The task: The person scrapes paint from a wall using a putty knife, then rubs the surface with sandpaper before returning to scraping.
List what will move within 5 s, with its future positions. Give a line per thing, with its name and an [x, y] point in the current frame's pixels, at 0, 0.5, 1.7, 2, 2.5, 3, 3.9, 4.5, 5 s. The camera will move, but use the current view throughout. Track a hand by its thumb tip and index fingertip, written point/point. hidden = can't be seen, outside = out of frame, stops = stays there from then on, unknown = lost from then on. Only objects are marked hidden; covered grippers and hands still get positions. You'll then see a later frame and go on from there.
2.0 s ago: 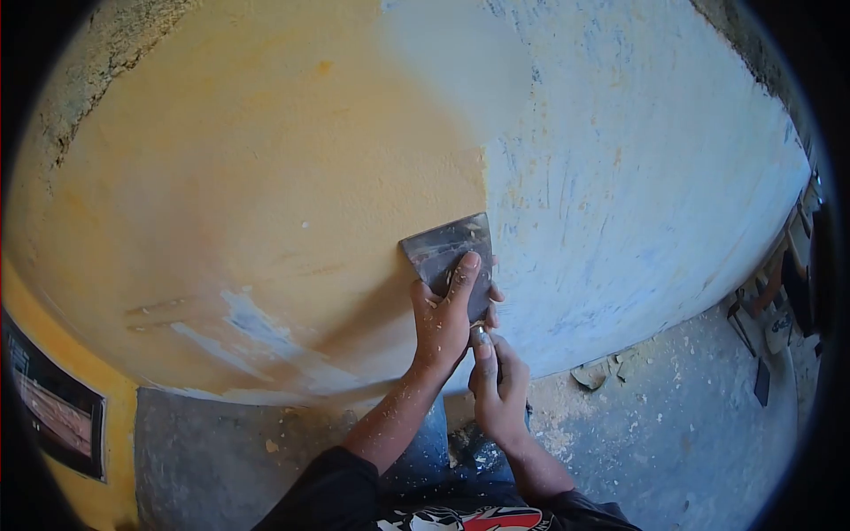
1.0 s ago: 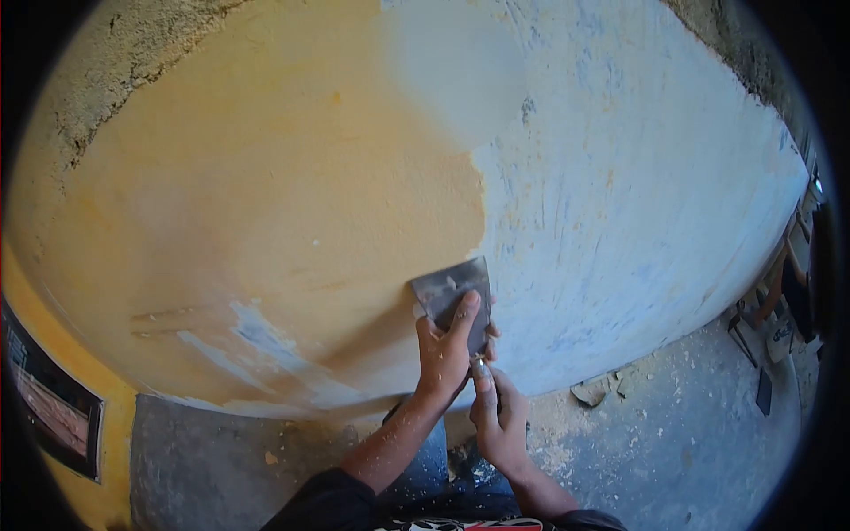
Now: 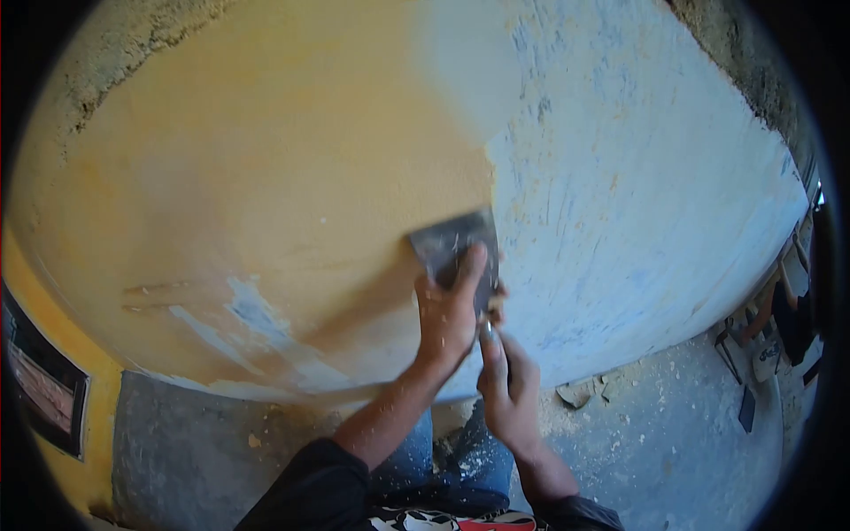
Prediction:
metal putty knife: [460, 251] [465, 251] [465, 231] [467, 231] [464, 232] [458, 203] [390, 133] [436, 304] [442, 303]
left hand: [481, 245]/[492, 259] [487, 244]/[502, 265] [493, 221]/[506, 236] [496, 226]/[508, 242] [490, 212]/[504, 225] [488, 201]/[507, 217] [415, 112]/[448, 129] [459, 304]/[471, 312] [461, 299]/[471, 312]
right hand: [492, 346]/[477, 348] [489, 349]/[475, 334] [509, 327]/[493, 317] [512, 330]/[499, 329] [510, 332]/[499, 320] [512, 310]/[499, 296] [464, 251]/[452, 238] [471, 384]/[467, 369] [459, 375]/[458, 361]

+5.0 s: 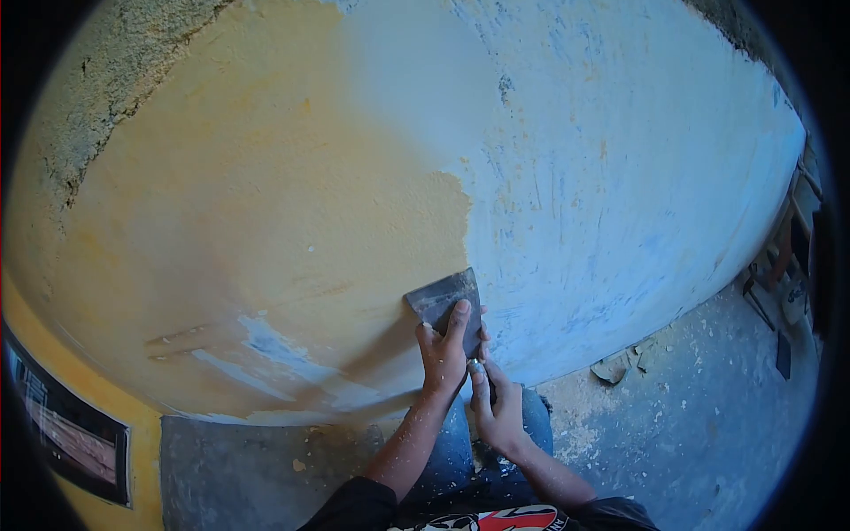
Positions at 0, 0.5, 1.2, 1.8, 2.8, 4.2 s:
metal putty knife: [448, 307] [450, 313] [452, 299] [445, 281] [446, 274] [445, 240]
left hand: [464, 300]/[479, 311] [466, 307]/[476, 315] [465, 295]/[476, 306] [466, 280]/[473, 290] [464, 269]/[475, 281] [465, 238]/[478, 250]
right hand: [477, 377]/[475, 362] [480, 383]/[475, 370] [477, 373]/[472, 369] [477, 368]/[475, 349] [480, 357]/[476, 338] [499, 339]/[490, 323]

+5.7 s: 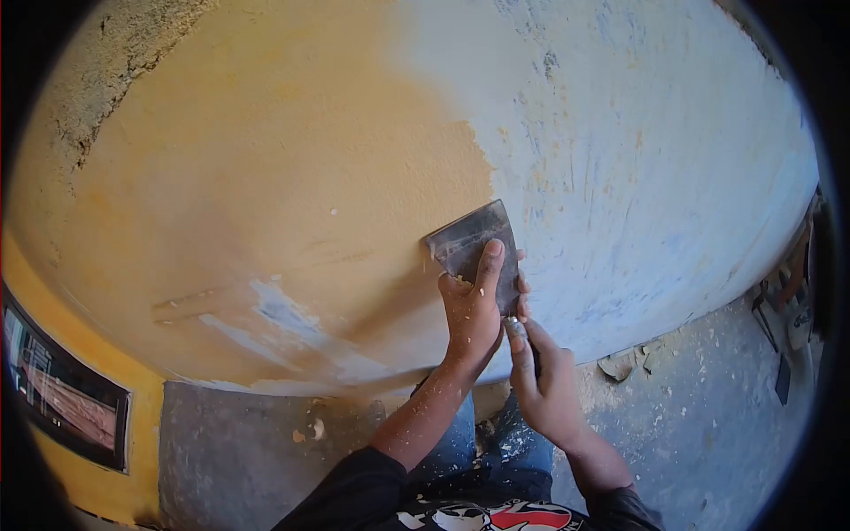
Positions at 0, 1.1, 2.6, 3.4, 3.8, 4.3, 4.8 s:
metal putty knife: [475, 244] [472, 234] [452, 327] [454, 304] [460, 279] [462, 291] [455, 291]
left hand: [498, 227]/[507, 239] [489, 219]/[506, 233] [467, 325]/[473, 334] [472, 298]/[479, 309] [477, 276]/[484, 292] [480, 288]/[490, 304] [470, 284]/[480, 296]
right hand: [518, 339]/[513, 318] [510, 332]/[508, 311] [467, 387]/[462, 387] [471, 365]/[464, 374] [476, 347]/[468, 352] [480, 360]/[474, 364] [474, 356]/[472, 356]

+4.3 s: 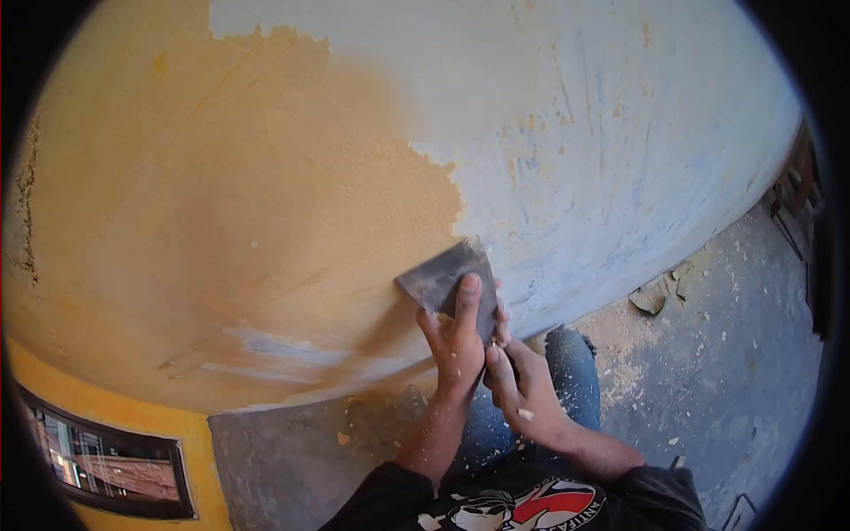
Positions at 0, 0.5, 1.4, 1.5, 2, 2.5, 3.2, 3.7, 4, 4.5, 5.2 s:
metal putty knife: [453, 281] [444, 284] [421, 272] [409, 267] [437, 298] [437, 296] [421, 289] [412, 264] [430, 284] [431, 270] [433, 242]
left hand: [473, 278]/[492, 290] [458, 277]/[477, 283] [426, 271]/[456, 277] [422, 274]/[452, 284] [445, 291]/[464, 299] [448, 292]/[467, 303] [438, 290]/[456, 302] [431, 264]/[447, 273] [448, 285]/[467, 300] [451, 262]/[468, 274] [458, 241]/[476, 254]
right hand: [495, 360]/[490, 361] [485, 358]/[484, 354] [471, 355]/[472, 350] [460, 353]/[461, 353] [476, 371]/[471, 368] [476, 370]/[474, 368] [461, 371]/[459, 374] [458, 352]/[447, 362] [470, 370]/[457, 379] [474, 353]/[464, 370] [487, 342]/[476, 362]

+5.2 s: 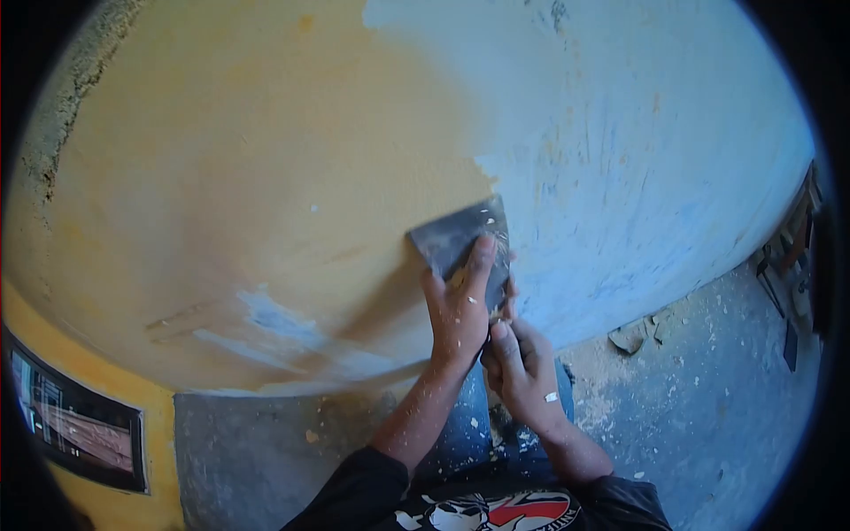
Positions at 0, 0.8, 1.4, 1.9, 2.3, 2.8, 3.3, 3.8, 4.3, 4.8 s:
metal putty knife: [466, 239] [471, 247] [471, 236] [469, 247] [452, 220] [451, 224] [449, 202] [579, 382] [530, 379] [445, 345]
left hand: [490, 239]/[498, 255] [492, 237]/[509, 260] [494, 231]/[510, 252] [493, 230]/[503, 239] [473, 204]/[491, 224] [480, 210]/[494, 224] [477, 171]/[490, 193] [409, 449]/[403, 432] [454, 399]/[443, 375] [439, 345]/[462, 333]
right hand: [498, 329]/[484, 348] [508, 334]/[494, 351] [509, 329]/[496, 346] [512, 325]/[499, 344] [502, 308]/[492, 336] [499, 328]/[483, 350] [493, 307]/[481, 339] [582, 419]/[587, 400] [555, 414]/[556, 399] [471, 395]/[457, 392]

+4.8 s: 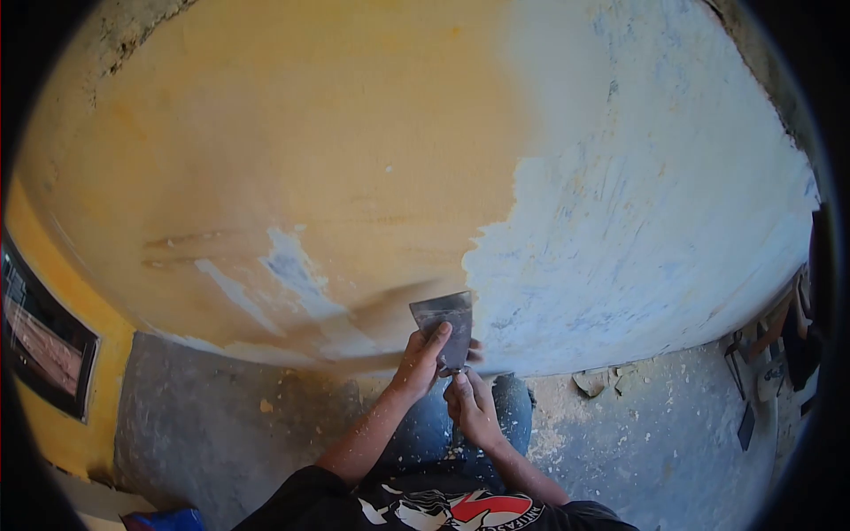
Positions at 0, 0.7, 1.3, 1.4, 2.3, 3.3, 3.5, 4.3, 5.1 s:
metal putty knife: [446, 327] [461, 263] [475, 261] [475, 258] [486, 241] [486, 182] [497, 203] [499, 173] [468, 93]
left hand: [445, 322]/[463, 319] [471, 257]/[485, 269] [482, 248]/[493, 261] [482, 255]/[494, 268] [493, 239]/[504, 254] [499, 170]/[513, 189] [512, 197]/[525, 206] [508, 151]/[526, 172] [485, 81]/[512, 109]
right hand: [458, 377]/[444, 374] [474, 332]/[460, 314] [485, 327]/[474, 309] [485, 331]/[473, 315] [510, 320]/[492, 313] [517, 262]/[494, 266] [532, 294]/[510, 281] [538, 250]/[512, 249] [526, 189]/[497, 215]

